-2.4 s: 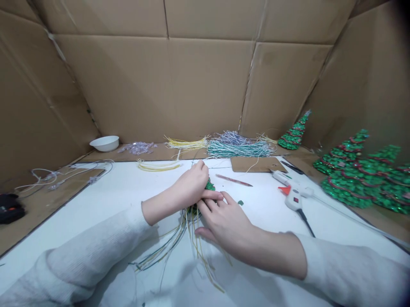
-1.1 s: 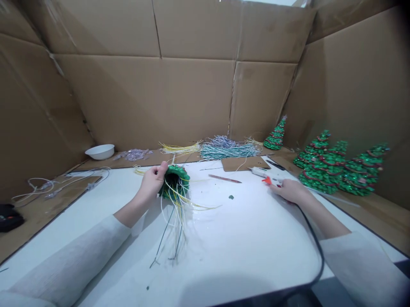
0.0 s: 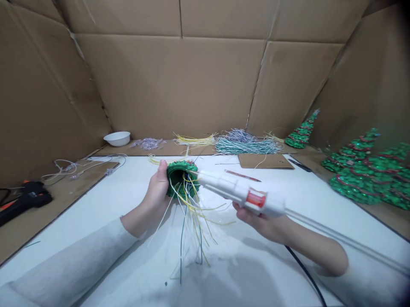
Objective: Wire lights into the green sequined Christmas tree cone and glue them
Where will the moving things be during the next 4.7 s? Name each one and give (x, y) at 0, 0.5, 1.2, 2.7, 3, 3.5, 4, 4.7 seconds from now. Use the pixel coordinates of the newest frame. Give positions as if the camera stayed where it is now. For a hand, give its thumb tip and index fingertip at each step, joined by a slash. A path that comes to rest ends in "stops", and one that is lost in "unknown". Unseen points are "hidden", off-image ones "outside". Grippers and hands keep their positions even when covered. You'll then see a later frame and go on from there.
white hot glue gun: (243, 193) (196, 209) (188, 207) (191, 209) (190, 209) (191, 209) stops
right hand: (234, 209)/(232, 207) (207, 216)/(209, 206) (194, 221)/(201, 201) (197, 222)/(207, 200) (197, 222)/(207, 200) (197, 220)/(208, 202) stops

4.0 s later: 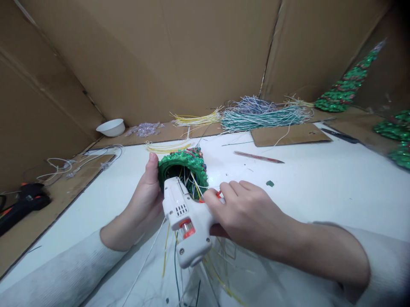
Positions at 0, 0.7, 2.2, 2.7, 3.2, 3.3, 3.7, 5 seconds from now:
white hot glue gun: (186, 218) (191, 218) (343, 145) (342, 153) (341, 168) stops
right hand: (200, 227)/(213, 201) (203, 226)/(215, 197) (345, 146)/(342, 165) unknown

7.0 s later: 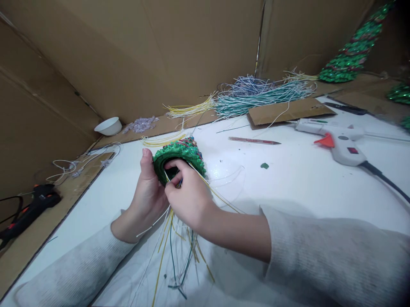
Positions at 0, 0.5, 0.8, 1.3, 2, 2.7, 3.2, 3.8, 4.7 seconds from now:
left hand: (146, 146)/(175, 149) (146, 146)/(174, 149) (146, 145)/(174, 149) (144, 147)/(172, 147) (145, 147)/(171, 149) (144, 149)/(168, 155) (147, 148)/(169, 158) (148, 147)/(170, 155) (146, 148)/(171, 154)
right hand: (170, 185)/(162, 168) (170, 186)/(161, 168) (170, 186)/(160, 167) (170, 186)/(160, 168) (170, 186)/(158, 168) (166, 190)/(159, 171) (163, 194)/(163, 173) stops

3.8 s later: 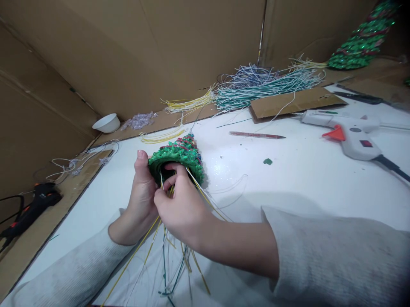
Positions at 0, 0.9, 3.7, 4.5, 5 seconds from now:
green sequined tree cone with wires: (177, 158) (176, 159) (165, 160) (160, 162) (166, 163)
left hand: (141, 145)/(166, 153) (137, 146)/(167, 152) (125, 157)/(160, 155) (129, 159)/(160, 153) (136, 161)/(163, 160)
right hand: (158, 194)/(163, 168) (159, 193)/(156, 169) (143, 207)/(156, 213) (149, 194)/(163, 213) (157, 190)/(149, 177)

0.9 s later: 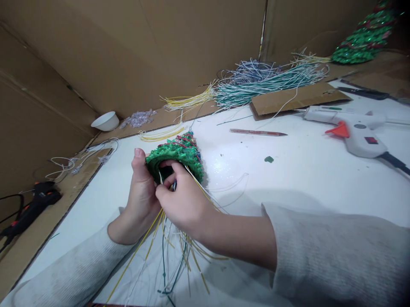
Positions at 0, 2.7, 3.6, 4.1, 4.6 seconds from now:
green sequined tree cone with wires: (176, 156) (165, 157) (160, 159) (166, 160) (168, 159)
left hand: (136, 143)/(166, 149) (124, 154)/(159, 152) (128, 156)/(159, 150) (135, 158)/(163, 157) (136, 159)/(158, 151)
right hand: (159, 190)/(156, 166) (142, 203)/(155, 209) (149, 191)/(162, 210) (157, 187)/(148, 174) (155, 198)/(150, 176)

